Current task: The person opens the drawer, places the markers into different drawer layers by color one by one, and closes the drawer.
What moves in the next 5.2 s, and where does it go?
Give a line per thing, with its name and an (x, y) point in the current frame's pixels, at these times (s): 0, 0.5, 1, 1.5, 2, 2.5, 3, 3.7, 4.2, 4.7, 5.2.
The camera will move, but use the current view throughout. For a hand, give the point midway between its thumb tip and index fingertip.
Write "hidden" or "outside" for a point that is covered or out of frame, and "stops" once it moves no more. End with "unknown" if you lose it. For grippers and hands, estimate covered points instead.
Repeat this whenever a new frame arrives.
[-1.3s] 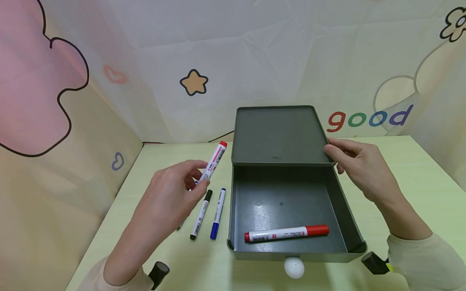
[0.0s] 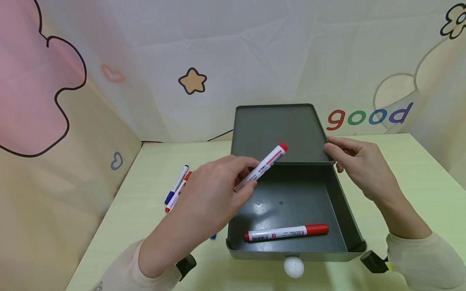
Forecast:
red whiteboard marker: (256, 173) (269, 185) (283, 195) (284, 212) (286, 218) (285, 225) stops
left hand: (257, 175) (268, 185) (282, 193) (284, 207) (285, 213) (286, 213) (279, 203) (246, 180) (224, 176) (206, 179) (193, 181)

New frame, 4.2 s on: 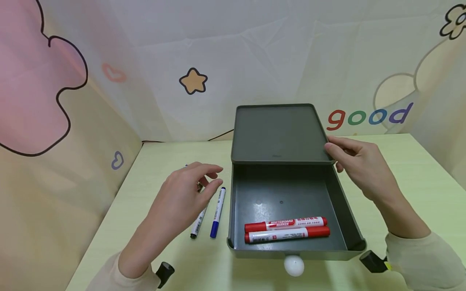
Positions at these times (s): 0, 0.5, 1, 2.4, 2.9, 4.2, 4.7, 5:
left hand: (225, 176) (207, 178) (193, 180) (185, 181) (185, 184) (187, 186) (187, 184) (183, 183)

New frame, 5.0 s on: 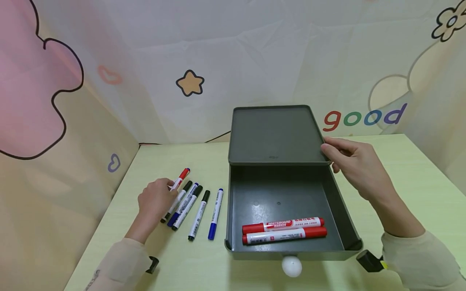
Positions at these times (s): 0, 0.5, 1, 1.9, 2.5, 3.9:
red whiteboard marker: (175, 186) (173, 181) (173, 178) (182, 171) (206, 169) (276, 193)
left hand: (181, 185) (179, 182) (179, 179) (188, 173) (208, 173) (272, 192)

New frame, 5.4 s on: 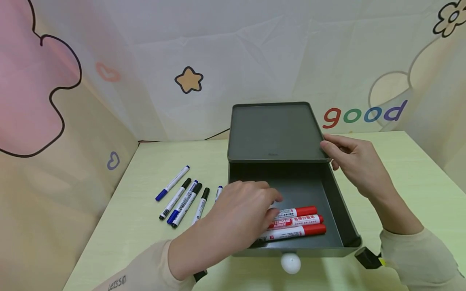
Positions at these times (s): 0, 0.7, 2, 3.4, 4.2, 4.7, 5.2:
red whiteboard marker: (283, 222) (283, 222) (283, 222) (283, 222) (280, 206) (277, 193) (276, 183)
red whiteboard marker: (281, 214) (281, 214) (281, 214) (281, 214) (275, 198) (274, 187) (272, 177)
dark gray drawer with white knob: (287, 209) (287, 209) (287, 209) (286, 207) (285, 198) (282, 190) (281, 185)
left hand: (276, 203) (277, 222) (286, 260) (291, 259) (289, 237) (286, 221) (282, 207)

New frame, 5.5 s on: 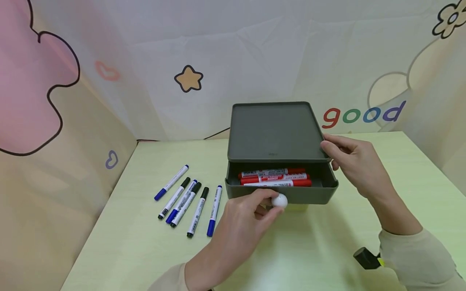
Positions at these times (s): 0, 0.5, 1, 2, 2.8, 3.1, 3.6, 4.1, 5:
dark gray drawer with white knob: (280, 182) (279, 177) (278, 173) stops
left hand: (280, 201) (279, 189) (278, 181) (278, 176) (271, 181) (269, 189) (273, 191) (276, 192) (278, 194)

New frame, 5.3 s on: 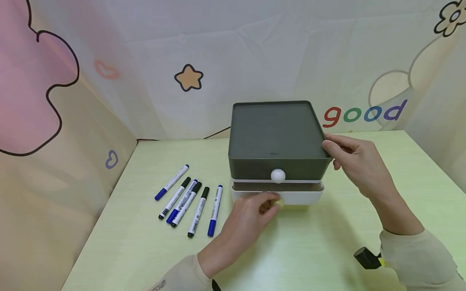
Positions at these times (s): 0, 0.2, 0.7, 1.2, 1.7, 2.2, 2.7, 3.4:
white drawer with yellow knob: (277, 192) (278, 195) (280, 201) (281, 209) (281, 214) (281, 219) (282, 225) (282, 225)
left hand: (280, 199) (281, 204) (282, 219) (284, 236) (284, 249) (284, 260) (288, 272) (283, 271)

